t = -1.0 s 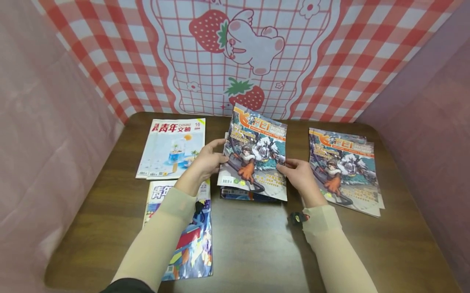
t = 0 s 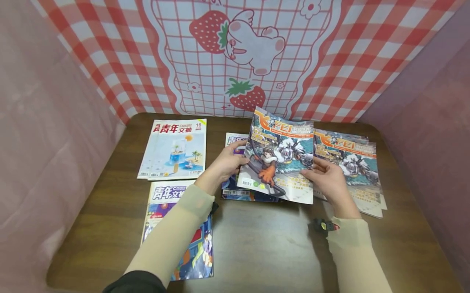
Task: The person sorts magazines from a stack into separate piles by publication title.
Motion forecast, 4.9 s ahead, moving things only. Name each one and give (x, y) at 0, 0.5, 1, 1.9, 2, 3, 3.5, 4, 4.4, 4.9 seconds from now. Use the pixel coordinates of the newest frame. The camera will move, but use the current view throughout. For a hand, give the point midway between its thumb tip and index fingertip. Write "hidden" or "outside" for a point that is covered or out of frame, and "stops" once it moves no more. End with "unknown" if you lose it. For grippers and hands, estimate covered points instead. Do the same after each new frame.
comic magazine with orange title: (280, 156) (295, 157) (312, 160) (334, 165) (337, 166) (347, 172) (347, 171) (346, 173) (345, 173) (342, 175)
left hand: (253, 151) (268, 150) (284, 150) (305, 153) (307, 153) (316, 159) (314, 161) (314, 165) (308, 167) (303, 160)
right hand: (311, 162) (326, 164) (342, 169) (365, 175) (366, 176) (377, 182) (377, 182) (377, 182) (377, 184) (381, 181)

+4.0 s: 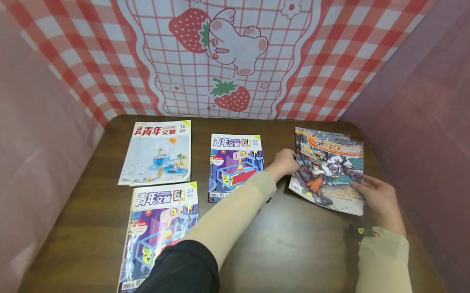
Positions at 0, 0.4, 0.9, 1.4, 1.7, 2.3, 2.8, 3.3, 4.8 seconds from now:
left hand: (300, 164) (294, 166) (289, 159) (284, 149) (272, 145) (229, 146) (206, 153) (204, 157) (217, 144)
right hand: (359, 178) (359, 180) (363, 177) (340, 164) (325, 160) (304, 158) (288, 163) (279, 168) (266, 185)

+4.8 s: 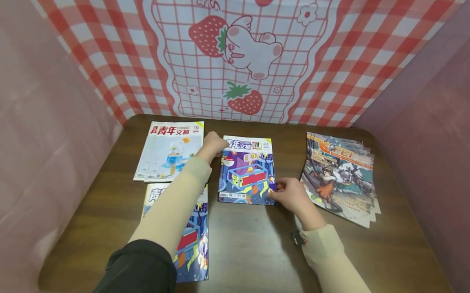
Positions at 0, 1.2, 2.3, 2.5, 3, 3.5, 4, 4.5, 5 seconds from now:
purple illustrated magazine, issue 22: (247, 169) (248, 167) (244, 167) (238, 172) (223, 185) (210, 201) (197, 219) (190, 231) (189, 232)
left hand: (228, 145) (233, 147) (225, 145) (217, 148) (203, 160) (188, 175) (176, 193) (170, 204) (165, 202)
right hand: (275, 187) (276, 187) (273, 188) (268, 191) (255, 205) (242, 223) (231, 241) (226, 254) (225, 254)

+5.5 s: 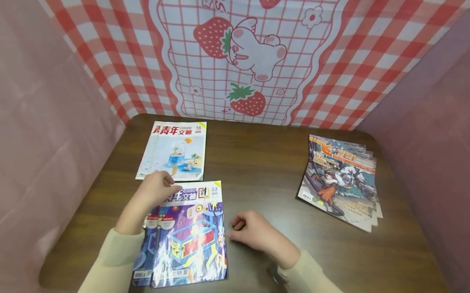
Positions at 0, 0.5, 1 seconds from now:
left hand: (182, 186) (207, 161) unknown
right hand: (234, 231) (259, 184) unknown

